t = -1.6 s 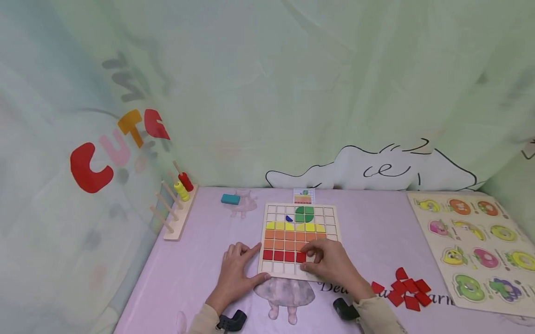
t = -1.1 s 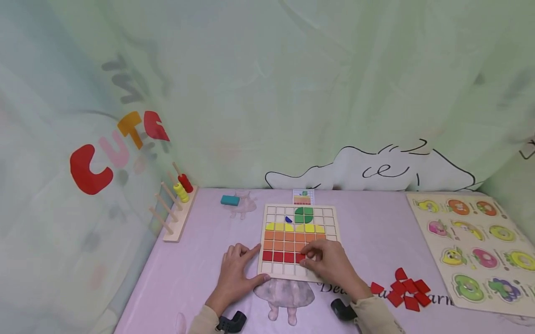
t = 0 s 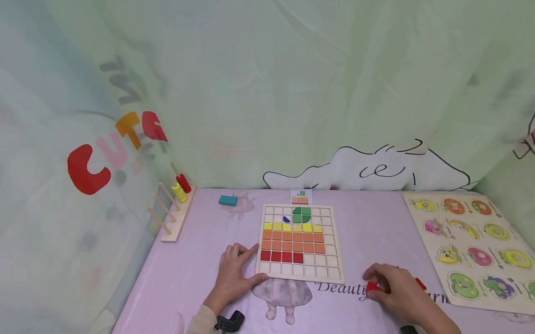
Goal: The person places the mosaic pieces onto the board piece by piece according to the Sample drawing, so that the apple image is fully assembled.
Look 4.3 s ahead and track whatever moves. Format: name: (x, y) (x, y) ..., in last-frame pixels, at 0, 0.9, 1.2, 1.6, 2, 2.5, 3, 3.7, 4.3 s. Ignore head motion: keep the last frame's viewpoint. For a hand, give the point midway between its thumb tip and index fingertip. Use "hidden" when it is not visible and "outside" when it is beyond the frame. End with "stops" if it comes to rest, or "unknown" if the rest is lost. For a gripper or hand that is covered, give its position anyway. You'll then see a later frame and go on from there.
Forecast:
red square tile: hidden (396, 287) (396, 286) (373, 263) (333, 250) (310, 255) stops
red quarter-circle tile: (373, 288) (369, 276) stops
right hand: (375, 285) (398, 286) (397, 284) (379, 260) (343, 250) (322, 257) (324, 257) (325, 256) (401, 266)

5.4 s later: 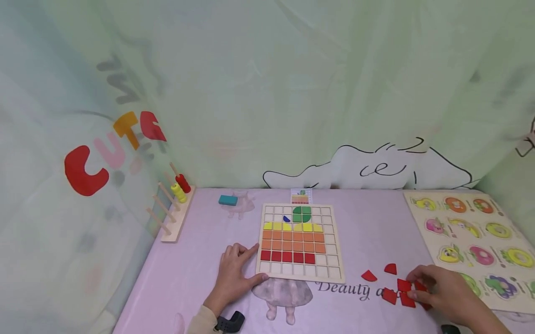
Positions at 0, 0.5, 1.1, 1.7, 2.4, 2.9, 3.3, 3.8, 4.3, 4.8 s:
red square tile: (420, 287) (406, 265) (377, 246) (339, 251) (322, 258) stops
red quarter-circle tile: (390, 269) (390, 269) (390, 269) (390, 269) (390, 269) (390, 269) (386, 265) (382, 261) (382, 259) (363, 249)
right hand: (418, 290) (407, 260) (388, 243) (350, 252) (335, 258) (341, 257) (398, 263) (392, 261) (394, 263) (375, 248)

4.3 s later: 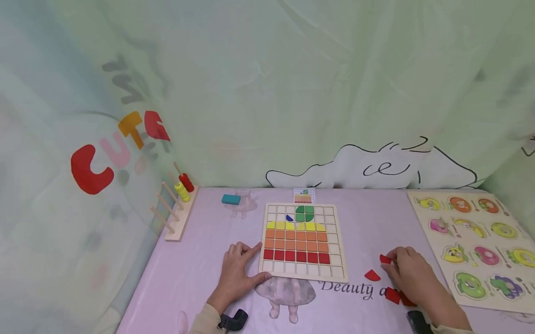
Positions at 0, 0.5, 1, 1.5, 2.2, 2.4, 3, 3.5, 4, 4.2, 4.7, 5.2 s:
red quarter-circle tile: (385, 259) (367, 248) (300, 253) (268, 266) stops
red square tile: (407, 285) (407, 285) (407, 285) (407, 285) (407, 285) (407, 285) (407, 285) (405, 287) (403, 289) (402, 289) (395, 284) (396, 280)
red square tile: (393, 295) (393, 295) (393, 295) (393, 295) (393, 295) (393, 295) (393, 295) (393, 295) (391, 293) (390, 292) (379, 278) (379, 278)
right hand: (397, 263) (379, 248) (312, 255) (280, 267) (279, 265) (280, 265) (284, 264) (379, 264) (402, 290) (401, 290) (394, 281) (396, 276)

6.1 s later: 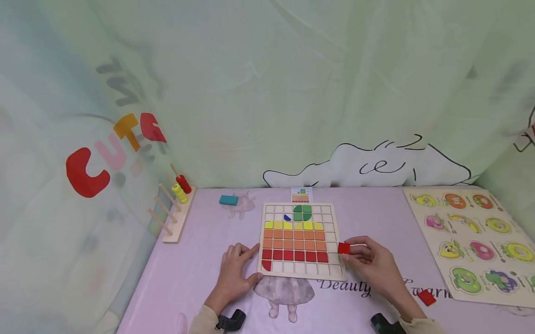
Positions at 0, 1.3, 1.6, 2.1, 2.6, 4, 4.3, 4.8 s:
red square tile: (344, 248) (277, 266) stops
red quarter-circle tile: (368, 270) (368, 270) (368, 270) (367, 267) (366, 265) (348, 255) (342, 255) (359, 257)
right hand: (354, 249) (293, 265) (293, 266) (339, 257) (380, 265) (358, 256) (353, 255) (391, 264)

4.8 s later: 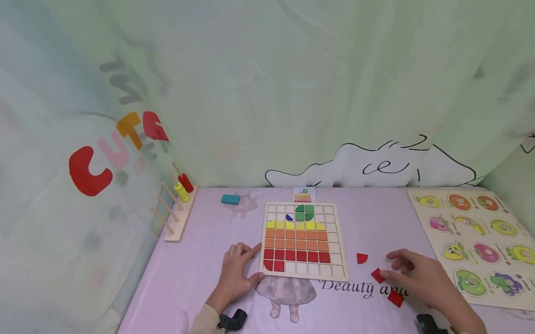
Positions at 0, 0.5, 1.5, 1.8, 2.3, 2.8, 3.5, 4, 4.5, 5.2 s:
red square tile: (395, 298) (389, 292) (372, 260) (362, 250) (304, 258) (290, 266) stops
red square tile: (378, 276) (378, 276) (378, 276) (378, 276) (378, 276) (378, 276) (378, 276) (380, 277) (382, 278) (338, 265)
right hand: (394, 265) (400, 292) (383, 260) (372, 250) (316, 258) (301, 267) (303, 267) (356, 261) (391, 278) (349, 265)

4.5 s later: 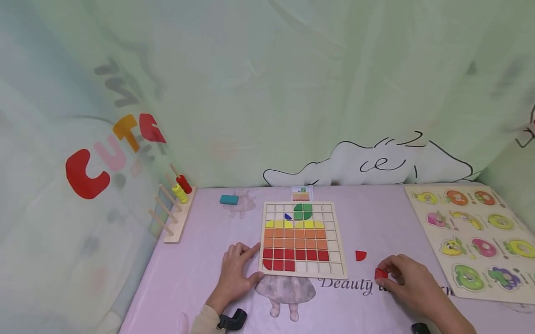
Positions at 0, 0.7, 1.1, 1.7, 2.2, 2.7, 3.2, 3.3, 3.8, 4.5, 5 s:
red square tile: (381, 275) (337, 263) (307, 264) (301, 265) stops
right hand: (390, 275) (348, 263) (320, 265) (316, 263) (315, 265) (317, 261) (316, 260) (316, 259) (382, 259) (416, 287) (417, 296)

